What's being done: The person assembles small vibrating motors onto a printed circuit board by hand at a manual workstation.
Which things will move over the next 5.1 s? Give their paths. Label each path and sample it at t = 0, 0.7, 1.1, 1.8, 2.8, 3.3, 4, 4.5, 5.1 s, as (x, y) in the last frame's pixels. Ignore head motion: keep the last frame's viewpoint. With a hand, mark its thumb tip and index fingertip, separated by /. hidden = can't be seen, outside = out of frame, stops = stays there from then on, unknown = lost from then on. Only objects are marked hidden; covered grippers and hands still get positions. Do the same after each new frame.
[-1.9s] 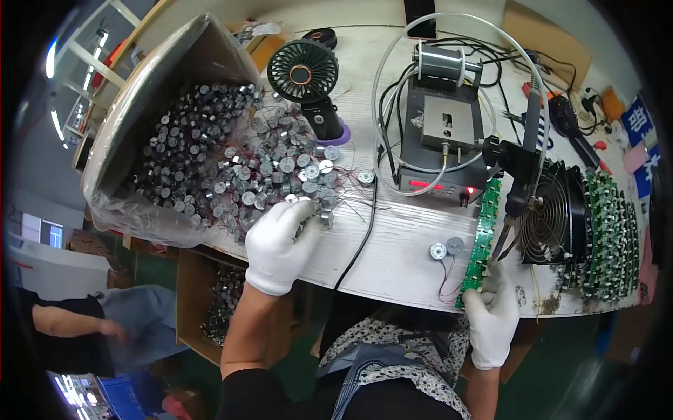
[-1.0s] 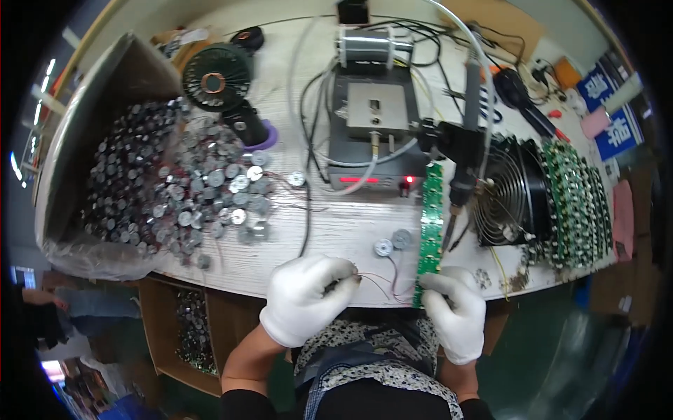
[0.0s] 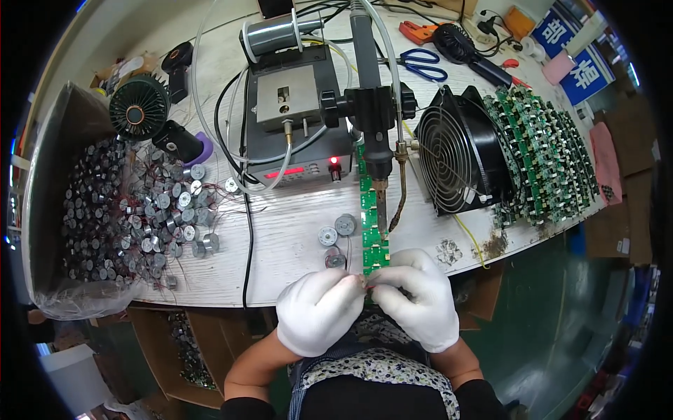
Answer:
long green circuit board strip: (373, 223) (390, 225) (391, 218) (392, 203) (397, 194) (391, 199) (388, 202) (391, 201) (398, 210)
left hand: (355, 287)/(357, 277) (318, 271)/(311, 267) (359, 270)/(358, 267) (364, 249)/(360, 251) (370, 249)/(366, 244) (365, 246)/(359, 244) (361, 250)/(352, 251) (368, 249)/(355, 253) (368, 250)/(362, 260)
right hand: (376, 294)/(377, 277) (391, 290)/(402, 257) (385, 288)/(406, 236) (383, 272)/(405, 218) (388, 271)/(408, 216) (385, 267)/(405, 214) (386, 275)/(403, 222) (383, 275)/(405, 223) (394, 271)/(414, 220)

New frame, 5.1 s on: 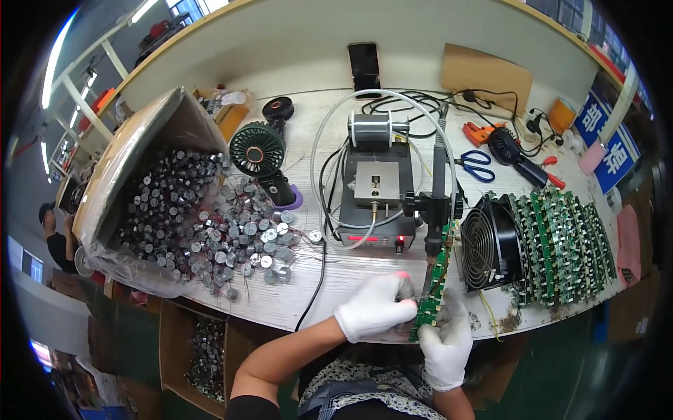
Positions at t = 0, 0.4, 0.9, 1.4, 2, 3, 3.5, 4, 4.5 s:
left hand: (409, 307)/(401, 315) (406, 304)/(399, 307) (409, 305)/(400, 305) (409, 305)/(400, 304) (408, 306)/(397, 306) (407, 305)/(398, 303) (407, 306)/(400, 310) (409, 304)/(404, 302) (409, 302)/(405, 302)

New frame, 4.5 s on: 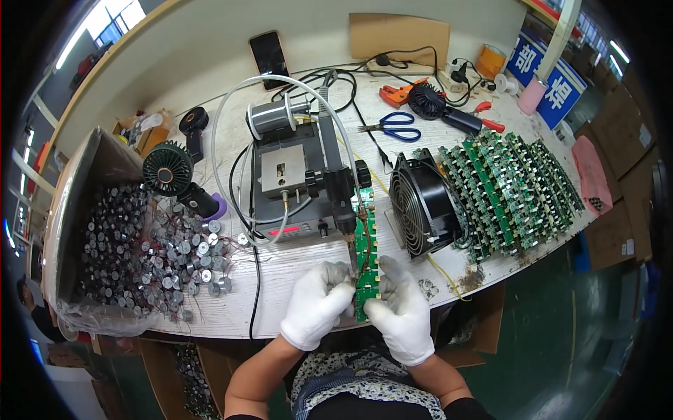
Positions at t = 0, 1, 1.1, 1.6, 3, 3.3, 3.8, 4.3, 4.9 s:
long green circuit board strip: (366, 250) (367, 249) (367, 249) (358, 270) (357, 274) (355, 283) (362, 265) (371, 270) (378, 274)
left hand: (350, 285)/(349, 286) (349, 281)/(346, 284) (349, 282)/(345, 284) (342, 303)/(337, 306) (341, 303)/(334, 302) (345, 300)/(340, 298) (354, 305)/(359, 290) (180, 244)/(176, 237) (219, 207)/(215, 198)
right hand: (369, 302)/(381, 258) (369, 301)/(381, 255) (368, 301)/(381, 256) (373, 323)/(380, 294) outside (371, 332)/(364, 310) (370, 297)/(371, 270) (372, 301)/(375, 269) (379, 305)/(390, 273)

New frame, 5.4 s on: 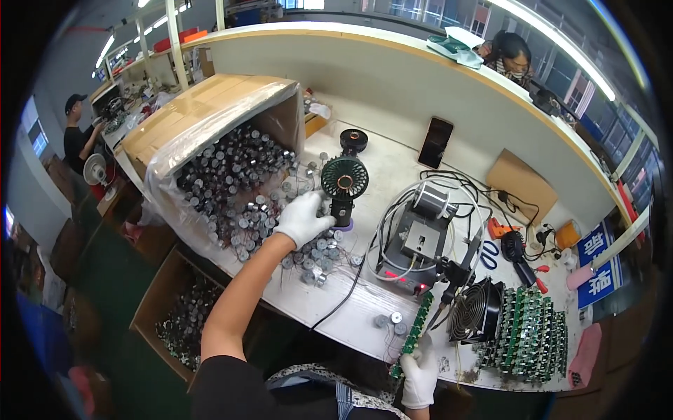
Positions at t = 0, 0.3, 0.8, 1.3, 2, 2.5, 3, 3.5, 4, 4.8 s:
long green circuit board strip: (414, 334) (413, 334) (414, 337) (406, 340) (405, 338) (405, 344) (406, 344) (411, 344) (408, 343) (416, 343)
small round silver motor with wires: hidden hidden hidden hidden (382, 367) (355, 354) (373, 360) (366, 348) (365, 337) (363, 320)
left hand: (332, 218)/(325, 197) (308, 266)/(306, 260) (314, 282)/(312, 265) (323, 284)/(329, 271) (372, 371)/(395, 349) (360, 360)/(353, 336) (369, 364)/(379, 344) (359, 349)/(372, 340) (353, 337)/(365, 331) (383, 346)/(384, 341)
right hand: (406, 357)/(423, 331) (403, 357)/(423, 332) (402, 362)/(409, 350) (394, 364)/(395, 355) (391, 369)/(393, 358) (385, 373)/(391, 360) (388, 370)/(388, 364) (396, 366)/(395, 362) (392, 365)/(394, 363) (397, 367)/(401, 360)

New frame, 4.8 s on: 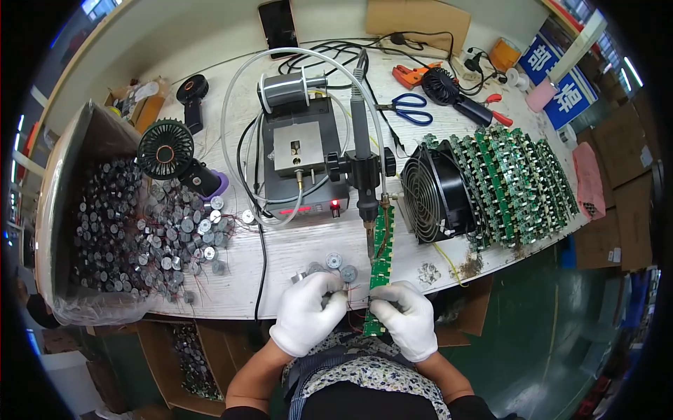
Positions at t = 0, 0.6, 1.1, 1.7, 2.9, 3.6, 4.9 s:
long green circuit board strip: (381, 266) (373, 270) (372, 269) (379, 250) (377, 243) stops
left hand: (341, 294)/(338, 287) (350, 295)/(345, 293) (355, 293)/(348, 290) (353, 280)/(349, 281) (355, 266)/(349, 267) stops
right hand: (374, 306)/(374, 294) (371, 305)/(374, 284) (370, 310)/(369, 291) (371, 298)/(391, 259) (368, 290)/(390, 247) stops

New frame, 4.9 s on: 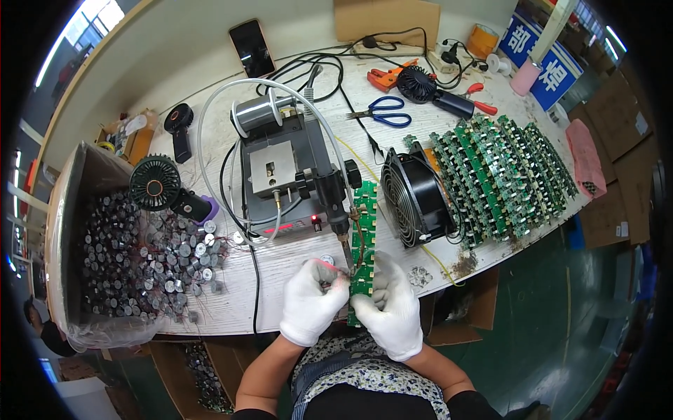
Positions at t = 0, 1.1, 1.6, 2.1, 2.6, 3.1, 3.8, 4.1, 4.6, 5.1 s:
long green circuit board strip: (364, 252) (365, 255) (366, 254) (363, 263) (368, 276) (363, 280) (360, 282) (358, 283) (355, 284) (351, 285)
small round silver motor with wires: hidden hidden hidden hidden hidden hidden (213, 289) (213, 289) (256, 303) (306, 316)
left hand: (345, 278)/(337, 279) (342, 282)/(336, 281) (343, 282)/(337, 281) (344, 283)/(338, 282) (352, 296)/(350, 295) (242, 257)/(244, 249) (307, 306)/(303, 291) (268, 298)/(256, 286) (265, 283)/(260, 265) (324, 324)/(301, 305)
right hand: (359, 297)/(377, 253) (358, 305)/(374, 261) (355, 304)/(373, 263) (362, 307)/(376, 261) (370, 308)/(378, 266) (368, 302)/(378, 262) (365, 302)/(374, 266) (365, 307)/(361, 293) (362, 309)/(356, 299) (355, 315)/(351, 301)

